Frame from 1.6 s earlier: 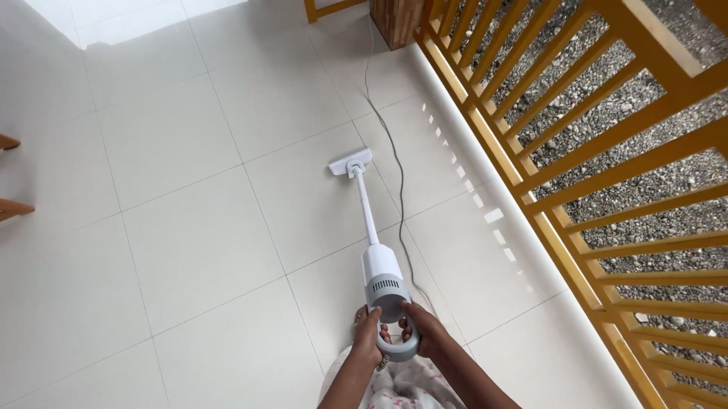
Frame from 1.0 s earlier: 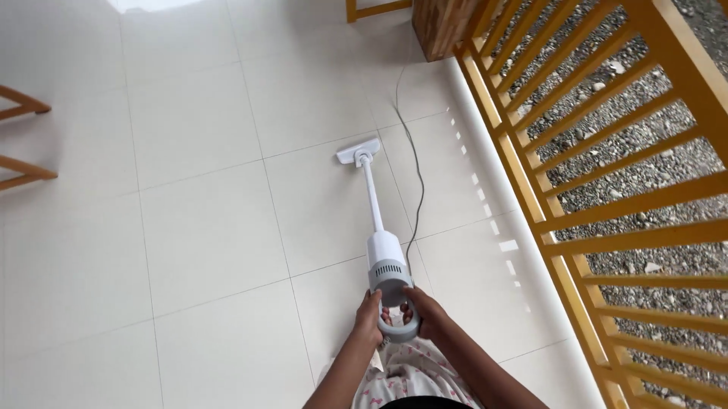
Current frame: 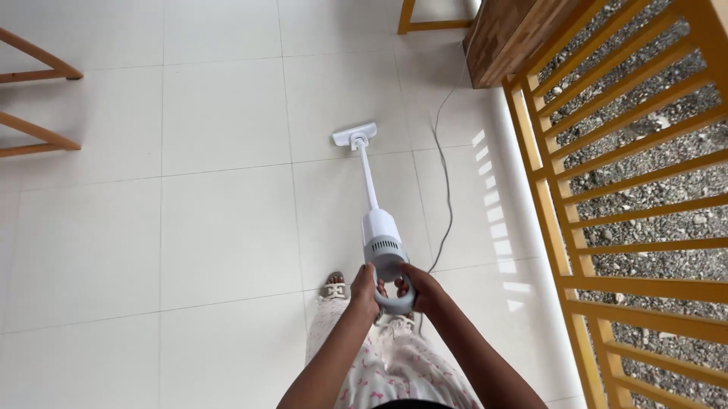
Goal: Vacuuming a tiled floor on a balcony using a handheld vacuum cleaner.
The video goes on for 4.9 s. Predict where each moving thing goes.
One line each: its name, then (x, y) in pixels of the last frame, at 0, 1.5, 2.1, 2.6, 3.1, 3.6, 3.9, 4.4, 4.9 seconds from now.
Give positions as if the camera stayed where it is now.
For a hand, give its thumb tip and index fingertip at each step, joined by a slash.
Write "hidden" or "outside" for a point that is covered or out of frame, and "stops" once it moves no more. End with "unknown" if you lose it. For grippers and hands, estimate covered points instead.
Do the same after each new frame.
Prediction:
white and grey corded stick vacuum cleaner: (379, 223) (321, 251) (361, 293) (360, 355) (360, 376) (333, 408) (329, 399) outside outside
left hand: (371, 264)/(368, 265) (316, 294)/(318, 293) (349, 336)/(345, 333) (339, 408)/(342, 408) outside outside outside outside outside
right hand: (398, 265)/(401, 272) (348, 295)/(349, 301) (380, 346)/(376, 358) outside outside outside outside outside outside

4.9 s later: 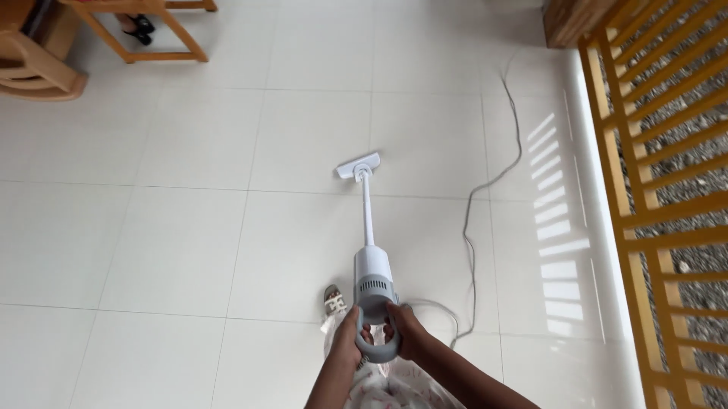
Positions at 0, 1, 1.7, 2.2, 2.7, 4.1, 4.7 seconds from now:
white and grey corded stick vacuum cleaner: (371, 259) (306, 203) (269, 223) (258, 242) (257, 284) (115, 327) (104, 332)
left hand: (355, 305)/(362, 315) (300, 236)/(305, 240) (263, 265)/(270, 273) (262, 284)/(270, 287) (264, 330)/(269, 329) (136, 367)/(143, 365) (123, 378)/(128, 374)
right hand: (389, 304)/(386, 314) (324, 236)/(323, 249) (290, 261)/(288, 274) (283, 275)/(284, 288) (304, 308)/(290, 324) (158, 328)/(156, 351) (155, 341)/(152, 364)

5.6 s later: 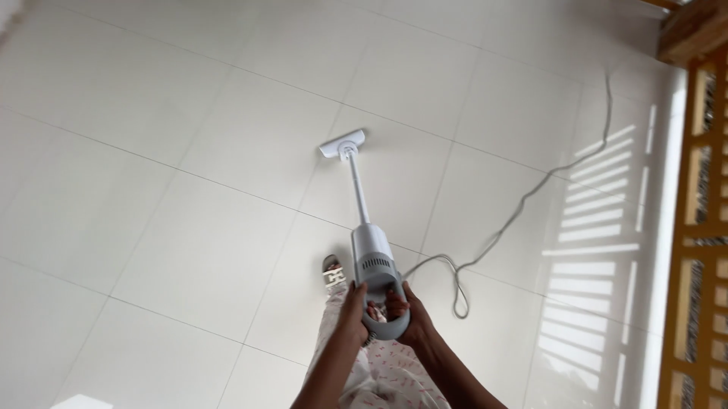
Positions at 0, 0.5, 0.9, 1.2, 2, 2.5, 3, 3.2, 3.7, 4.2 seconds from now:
white and grey corded stick vacuum cleaner: (369, 236) (372, 252) (372, 290) (382, 278) (427, 355) (477, 336) (513, 320) (529, 315) (610, 365) (633, 351)
left hand: (367, 283)/(364, 280) (363, 299)/(361, 295) (355, 336)/(353, 335) (361, 314)/(360, 317) (392, 387)/(388, 389) (440, 364)/(433, 365) (481, 360)/(474, 361) (498, 352)/(496, 350) outside/(577, 393) (603, 377)/(591, 364)
right hand: (404, 281)/(399, 296) (401, 297)/(393, 311) (391, 339)/(389, 363) (400, 324)/(391, 342) outside (480, 387)/(467, 399) (523, 373)/(510, 385) (533, 359)/(524, 372) outside (613, 396)/(603, 399)

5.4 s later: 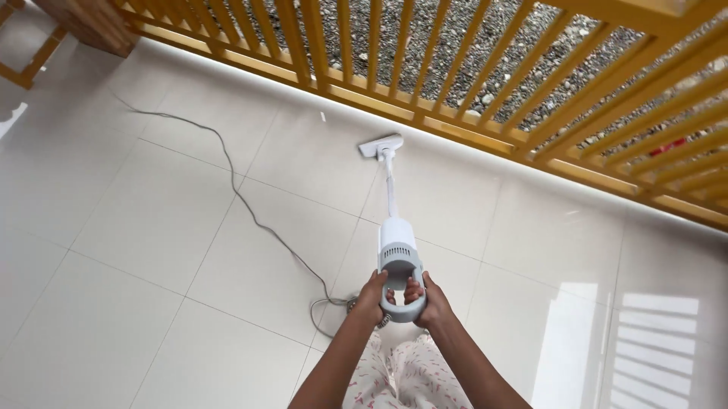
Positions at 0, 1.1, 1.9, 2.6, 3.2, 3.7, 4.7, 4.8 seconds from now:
white and grey corded stick vacuum cleaner: (396, 229) (460, 302) (413, 385) outside outside outside outside outside
left hand: (386, 272)/(379, 268) (448, 352)/(447, 348) outside outside outside outside outside outside
right hand: (424, 270)/(411, 279) (490, 344)/(482, 363) outside outside outside outside outside outside

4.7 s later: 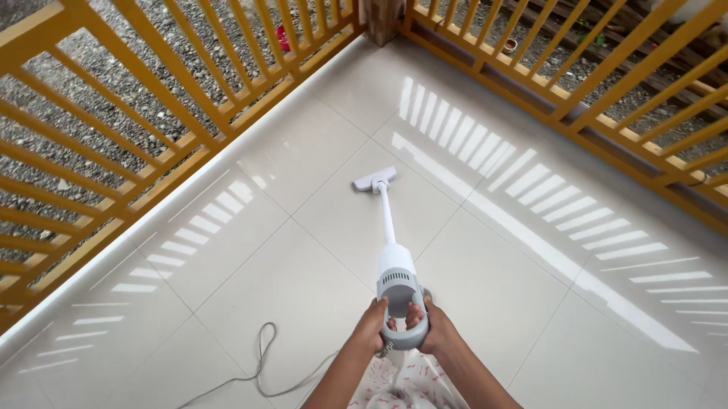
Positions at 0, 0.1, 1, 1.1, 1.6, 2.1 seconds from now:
white and grey corded stick vacuum cleaner: (394, 257) (398, 243) (460, 181) (461, 169) (469, 123) (486, 105)
left hand: (383, 299)/(388, 300) (383, 282)/(388, 285) (447, 216)/(449, 219) (446, 203)/(449, 208) (445, 153)/(446, 155) (460, 128)/(454, 131)
right hand: (426, 295)/(413, 305) (425, 280)/(412, 289) (487, 219)/(474, 221) (483, 207)/(471, 208) (476, 154)/(467, 155) (488, 128)/(476, 130)

